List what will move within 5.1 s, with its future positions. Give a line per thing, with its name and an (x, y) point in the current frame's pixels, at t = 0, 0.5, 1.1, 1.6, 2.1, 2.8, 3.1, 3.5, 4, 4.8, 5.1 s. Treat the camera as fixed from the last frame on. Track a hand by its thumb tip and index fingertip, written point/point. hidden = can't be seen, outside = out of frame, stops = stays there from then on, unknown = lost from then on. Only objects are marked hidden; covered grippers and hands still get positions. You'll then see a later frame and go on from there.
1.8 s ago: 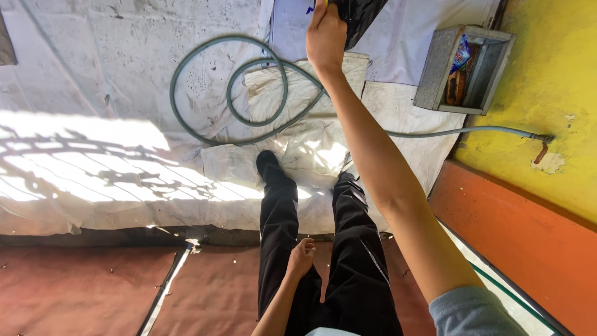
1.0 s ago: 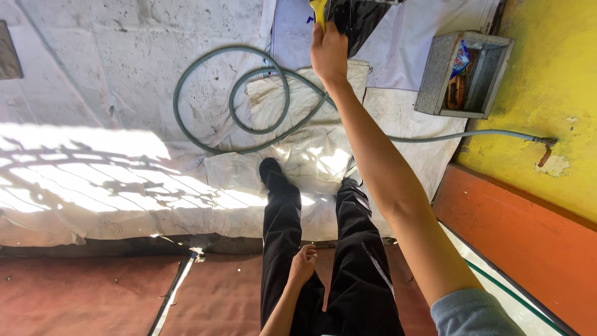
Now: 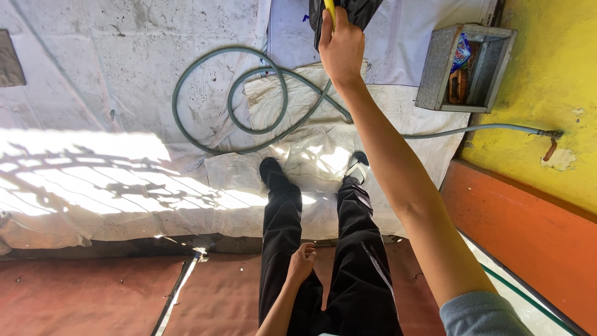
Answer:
yellow-handled paintbrush: (329, 5) (314, 5) (313, 6) outside outside (342, 2) (354, 0) (351, 8) (367, 16) (391, 3) outside
right hand: (326, 14)/(329, 18) (318, 19)/(324, 25) (319, 12)/(325, 11) (323, 12)/(331, 17) (338, 12)/(343, 13) (342, 26)/(341, 35) (349, 28)/(349, 30) (356, 30)/(358, 31) (372, 38)/(374, 40) (392, 29)/(392, 27) (402, 24)/(401, 24)

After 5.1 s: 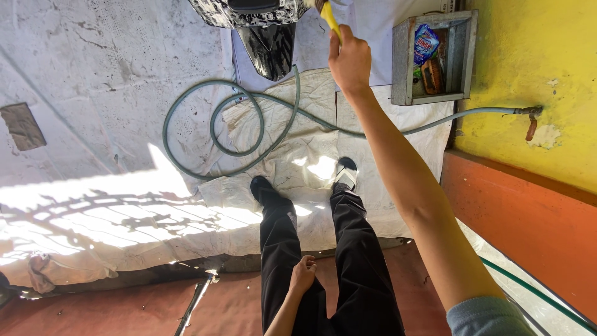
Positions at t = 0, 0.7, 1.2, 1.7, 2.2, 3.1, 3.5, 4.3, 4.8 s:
yellow-handled paintbrush: (327, 12) (321, 23) outside (299, 9) (264, 31) (236, 31) (241, 33) (255, 35) (289, 28)
left hand: (314, 267)/(314, 258) (314, 267)/(314, 258) (315, 266)/(316, 257) (314, 264)/(314, 256) (311, 263)/(312, 255) (310, 262)/(312, 255) (313, 260)/(315, 254) (312, 260)/(313, 254) (322, 278)/(325, 264)
right hand: (333, 34)/(333, 34) (331, 33)/(328, 53) (340, 14)/(331, 40) (306, 26)/(302, 57) (275, 45)/(268, 70) (238, 50)/(243, 70) (241, 54)/(253, 67) (260, 54)/(273, 63) (291, 48)/(303, 61)

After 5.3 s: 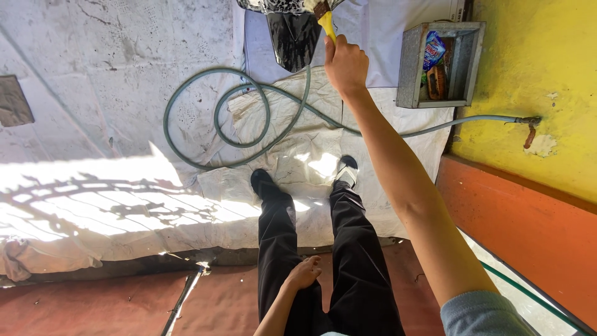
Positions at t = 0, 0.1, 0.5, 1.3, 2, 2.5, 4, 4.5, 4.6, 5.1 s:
yellow-handled paintbrush: (326, 21) (325, 26) (327, 27) (339, 16) (342, 7) (345, 5) (343, 8) (347, 10) (342, 15) (351, 7)
left hand: (319, 270)/(319, 257) (320, 271)/(320, 258) (323, 265)/(322, 253) (310, 264)/(278, 257) (301, 256)/(279, 261) stops
right hand: (328, 39)/(335, 53) (329, 42)/(336, 55) (335, 41)/(342, 57) (343, 28)/(338, 47) (345, 23)/(329, 39) (346, 21)/(336, 43) (344, 23)/(333, 28) (347, 27)/(335, 35) (345, 27)/(333, 38) (351, 22)/(338, 36)

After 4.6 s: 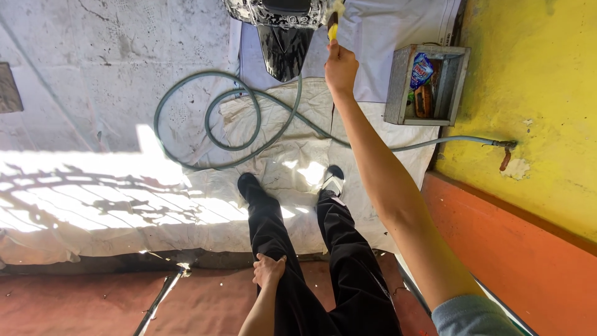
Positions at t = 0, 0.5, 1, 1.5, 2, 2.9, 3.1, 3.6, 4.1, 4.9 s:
yellow-handled paintbrush: (333, 29) (341, 22) (343, 19) (327, 29) (305, 31) (287, 24) (288, 30) (279, 25) (288, 30) (325, 35)
left hand: (284, 256)/(261, 259) (282, 256)/(260, 261) (278, 264)/(256, 266) (270, 264)/(252, 267) (270, 260)/(256, 252) (292, 280)/(294, 269) (292, 278)/(293, 267) (289, 274)/(288, 266) (285, 274)/(286, 266) (269, 270)/(271, 260)
right hand: (335, 41)/(323, 50) (340, 36)/(329, 48) (343, 33)/(332, 42) (332, 38)/(323, 50) (305, 42)/(300, 53) (282, 38)/(285, 49) (285, 44)/(285, 51) (282, 44)/(284, 41) (290, 49)/(294, 48) (325, 52)/(325, 44)

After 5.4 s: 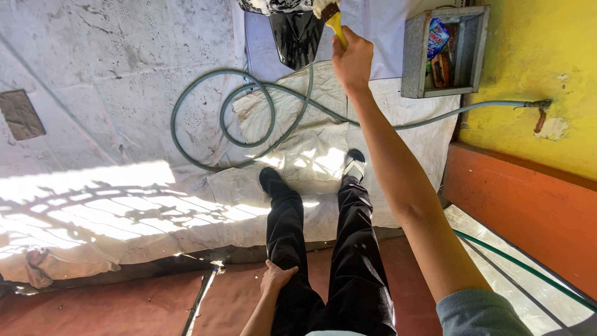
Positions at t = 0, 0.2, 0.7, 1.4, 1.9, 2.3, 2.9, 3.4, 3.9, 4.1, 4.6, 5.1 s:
yellow-handled paintbrush: (335, 21) (351, 21) (371, 2) (352, 17) (350, 12) (351, 9) (323, 23) (300, 16) (298, 18) (303, 22) (305, 15) (282, 17)
left hand: (297, 269)/(267, 263) (300, 263)/(277, 263) (306, 251)/(284, 255) (308, 251)/(286, 255) (309, 250)/(286, 254) (308, 247)/(285, 252) (305, 245)/(288, 246) (322, 250)/(321, 236) (343, 267)/(342, 259) stops
right hand: (339, 40)/(337, 39) (353, 40)/(350, 43) (374, 21)/(375, 10) (358, 31)/(350, 43) (355, 25)/(344, 32) (354, 24)/(344, 29) (323, 38)/(323, 55) (304, 37)/(303, 36) (303, 35)/(302, 27) (305, 33)/(308, 37) (305, 27)/(306, 20) (288, 33)/(289, 32)

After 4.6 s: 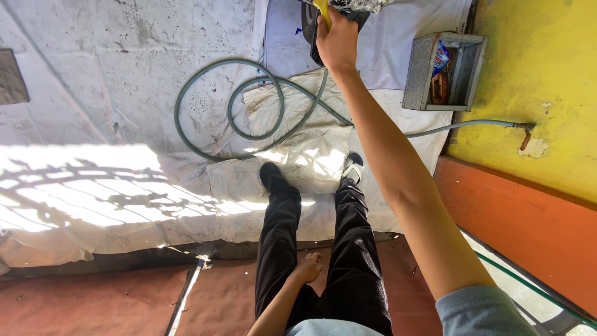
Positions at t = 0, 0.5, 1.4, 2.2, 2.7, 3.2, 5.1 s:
yellow-handled paintbrush: (322, 6) (299, 4) (341, 22) (298, 12) (320, 23) (317, 28) (345, 25)
left hand: (320, 265)/(321, 258) (323, 266)/(323, 256) (310, 262)/(313, 252) (276, 255)/(276, 244) (233, 262)/(235, 251) (223, 260)/(225, 250) unknown
right hand: (320, 18)/(322, 12) (303, 21)/(304, 21) (337, 28)/(336, 21) (297, 30)/(296, 23) (318, 38)/(318, 32) (315, 43)/(317, 38) (340, 37)/(340, 34)

